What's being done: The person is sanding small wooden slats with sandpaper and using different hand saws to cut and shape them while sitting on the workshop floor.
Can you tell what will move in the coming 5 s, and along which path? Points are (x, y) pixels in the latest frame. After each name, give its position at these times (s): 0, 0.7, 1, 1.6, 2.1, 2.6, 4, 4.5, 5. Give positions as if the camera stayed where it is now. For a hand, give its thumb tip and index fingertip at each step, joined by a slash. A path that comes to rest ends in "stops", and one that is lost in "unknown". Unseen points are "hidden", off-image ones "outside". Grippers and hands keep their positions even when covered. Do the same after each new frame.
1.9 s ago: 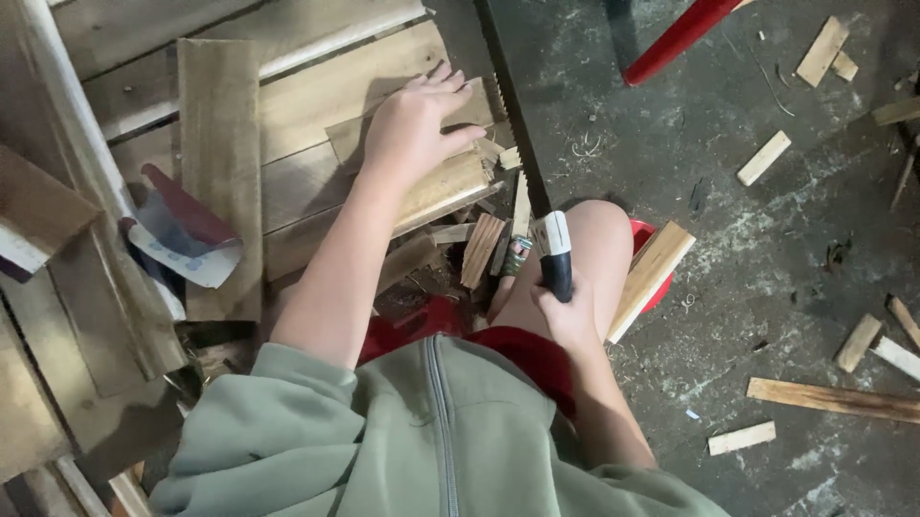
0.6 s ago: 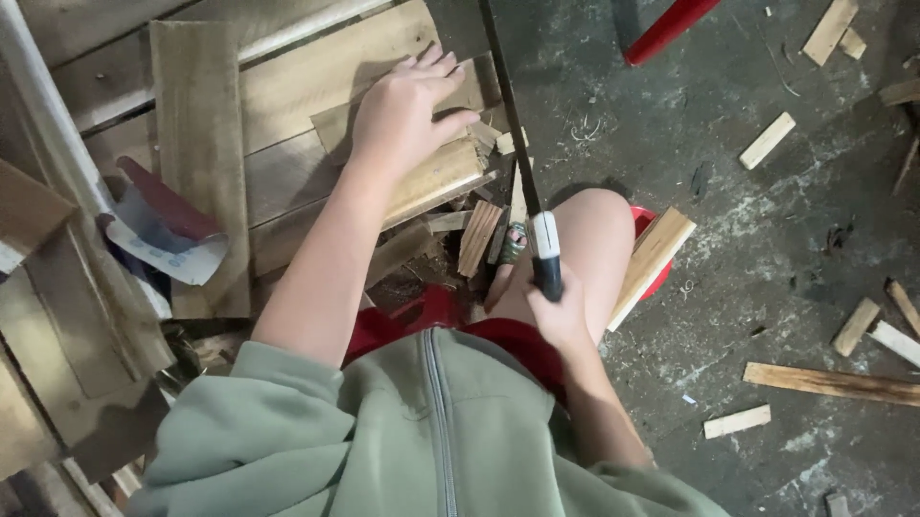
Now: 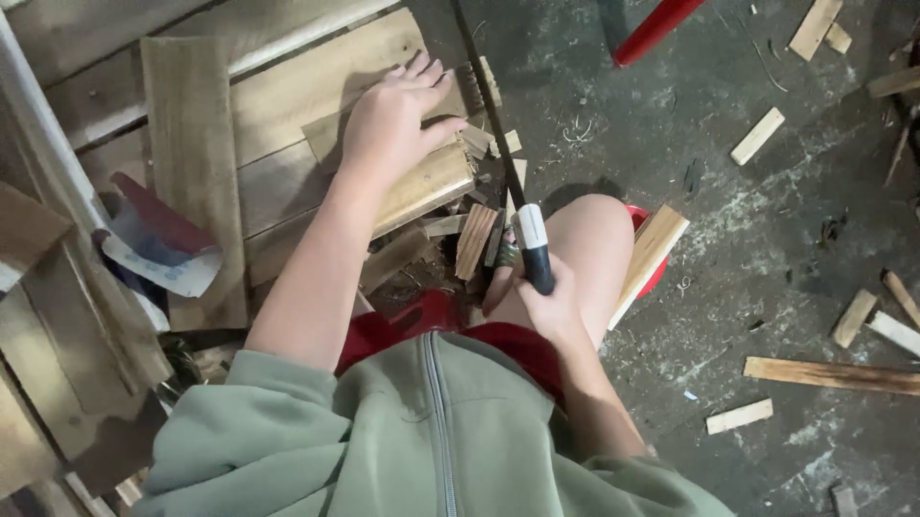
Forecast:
hand saw with black and white handle: (505, 148) (508, 168) (485, 112) (487, 117) (489, 115) (533, 98) (496, 126) (494, 107) (494, 113)
right hand: (521, 286)/(521, 278) (527, 304)/(528, 298) (517, 255)/(512, 249) (514, 267)/(507, 255) (515, 268)/(512, 256) (531, 245)/(532, 232) (514, 273)/(510, 266) (518, 254)/(515, 243) (517, 261)/(513, 250)

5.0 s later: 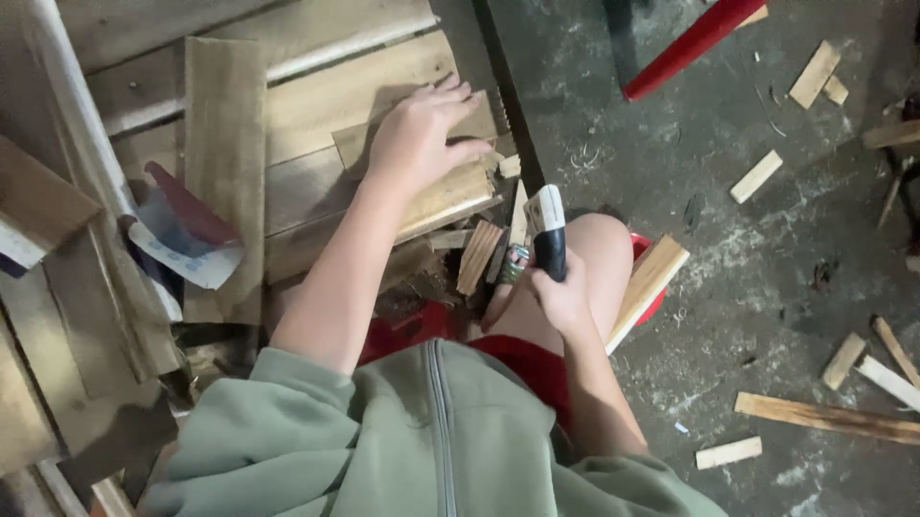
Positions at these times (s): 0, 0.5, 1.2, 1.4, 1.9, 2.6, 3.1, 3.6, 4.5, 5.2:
hand saw with black and white handle: (519, 132) (528, 138) (526, 159) (527, 160) (539, 157) (509, 134) (535, 127) (533, 128) (530, 126) (503, 123)
short thin wooden slat: (425, 129) (428, 138) (417, 149) (418, 148) (423, 150) (415, 143) (419, 136) (420, 135) (424, 129) (426, 144)
left hand: (486, 151)/(474, 100) (488, 148)/(465, 98) (484, 129)/(462, 115) (487, 129)/(462, 118) (493, 128)/(470, 124) (471, 124)/(460, 89) (487, 148)/(489, 103) (493, 149)/(484, 70) (460, 96)/(435, 75) (486, 164)/(469, 104)
right hand: (534, 276)/(531, 265) (529, 284)/(532, 268) (532, 291)/(536, 283) (528, 291)/(535, 282) (542, 300)/(547, 295) (515, 273)/(518, 269) (532, 270)/(534, 268) (533, 273)/(536, 268) (524, 266)/(530, 264) (512, 261)/(519, 259)

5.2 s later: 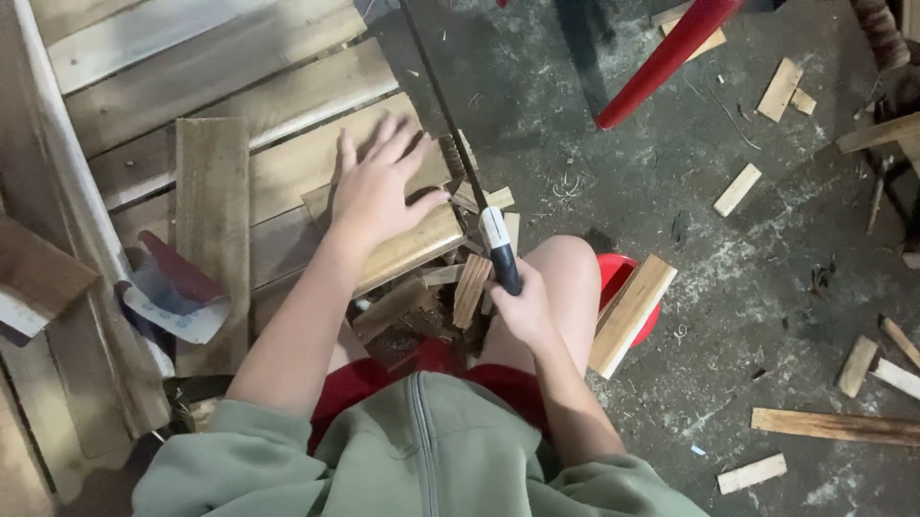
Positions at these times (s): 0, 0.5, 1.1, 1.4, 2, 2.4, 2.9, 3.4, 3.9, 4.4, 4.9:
hand saw with black and white handle: (464, 157) (482, 195) (461, 152) (461, 153) (473, 178) (477, 192) (472, 190) (477, 199) (477, 186) (467, 167) (463, 161)
left hand: (447, 197)/(428, 143) (439, 192)/(429, 144) (442, 191)/(430, 144) (443, 191)/(429, 145) (427, 176)/(428, 145) (431, 177)/(428, 144) (437, 175)/(428, 148) (435, 171)/(427, 141) (430, 167)/(422, 137) (434, 178)/(414, 133) (438, 180)/(416, 136)
right hand: (484, 285)/(490, 283) (506, 325)/(507, 313) (483, 284)/(485, 279) (481, 287)/(481, 280) (488, 307)/(488, 299) (491, 322)/(492, 313) (496, 324)/(496, 317) (501, 328)/(500, 324) (502, 319)/(497, 301) (494, 292)/(497, 285) (494, 289)/(496, 283)

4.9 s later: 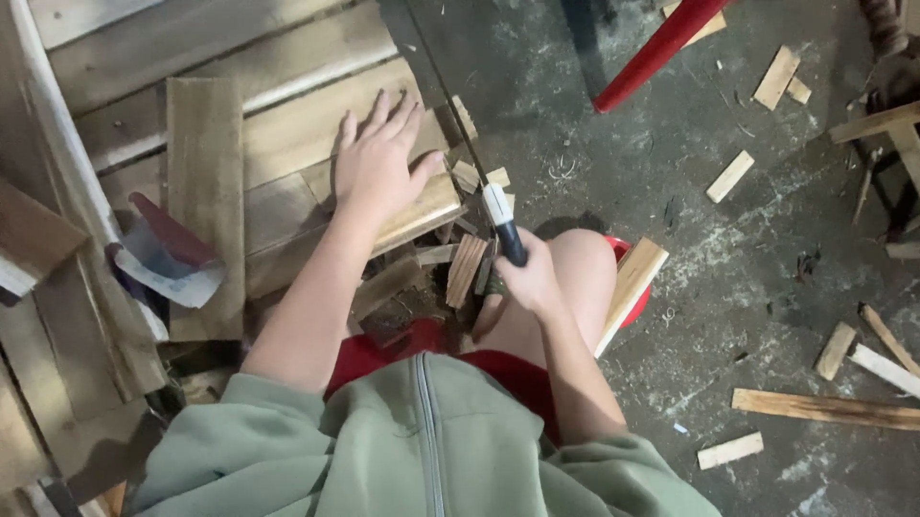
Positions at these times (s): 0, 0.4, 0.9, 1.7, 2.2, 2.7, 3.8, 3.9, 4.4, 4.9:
hand saw with black and white handle: (466, 135) (470, 147) (478, 156) (484, 166) (463, 124) (468, 118) (464, 126) (459, 126) (471, 116) (472, 123)
right hand: (496, 265)/(498, 259) (512, 276)/(504, 262) (513, 288)/(504, 261) (516, 303)/(510, 295) (486, 264)/(486, 257) (491, 259)/(489, 253) (481, 262)/(487, 258) (478, 261)/(489, 259) (488, 252)/(490, 255) (483, 261)/(483, 256)

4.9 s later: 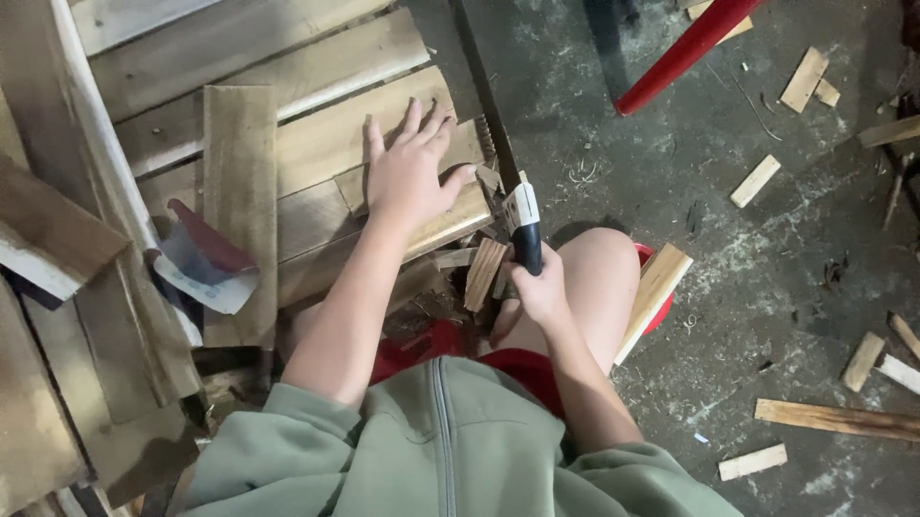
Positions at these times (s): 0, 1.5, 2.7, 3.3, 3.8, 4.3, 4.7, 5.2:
hand saw with black and white handle: (496, 131) (503, 155) (524, 210) (504, 153) (499, 154) (495, 159) (513, 145) (512, 184)
right hand: (503, 268)/(504, 262) (527, 289)/(523, 280) (552, 341)/(550, 340) (531, 285)/(530, 277) (520, 295)/(516, 288) (517, 298)/(514, 281) (556, 288)/(551, 285) (536, 323)/(530, 308)

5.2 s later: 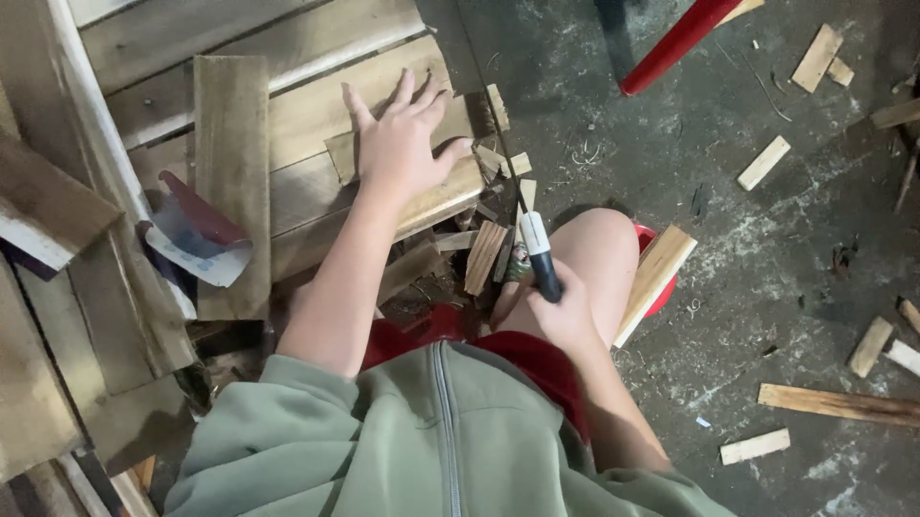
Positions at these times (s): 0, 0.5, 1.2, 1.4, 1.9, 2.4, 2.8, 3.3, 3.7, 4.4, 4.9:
hand saw with black and white handle: (507, 158) (507, 160) (508, 154) (512, 156) (511, 148) (500, 120) (500, 125) (509, 125) (504, 119) (510, 121) (500, 125)
short thin wooden slat: (415, 134) (418, 136) (419, 137) (420, 141) (417, 144) (422, 143) (423, 146) stops
left hand: (472, 141)/(443, 94) (474, 141)/(444, 95) (474, 142)/(443, 99) (477, 148)/(448, 105) (458, 121)/(452, 105) (457, 116)/(432, 80) (457, 119)/(433, 80) (490, 153)/(455, 85) (478, 158)/(455, 110) stops
right hand: (532, 298)/(527, 284) (531, 291)/(522, 260) (534, 292)/(523, 260) (540, 295)/(535, 286) (522, 282)/(521, 276) (512, 257)/(512, 252) (507, 266)/(509, 256) (519, 261)/(518, 256) (522, 257)/(522, 253) (523, 260)/(524, 252) (523, 269)/(521, 259)

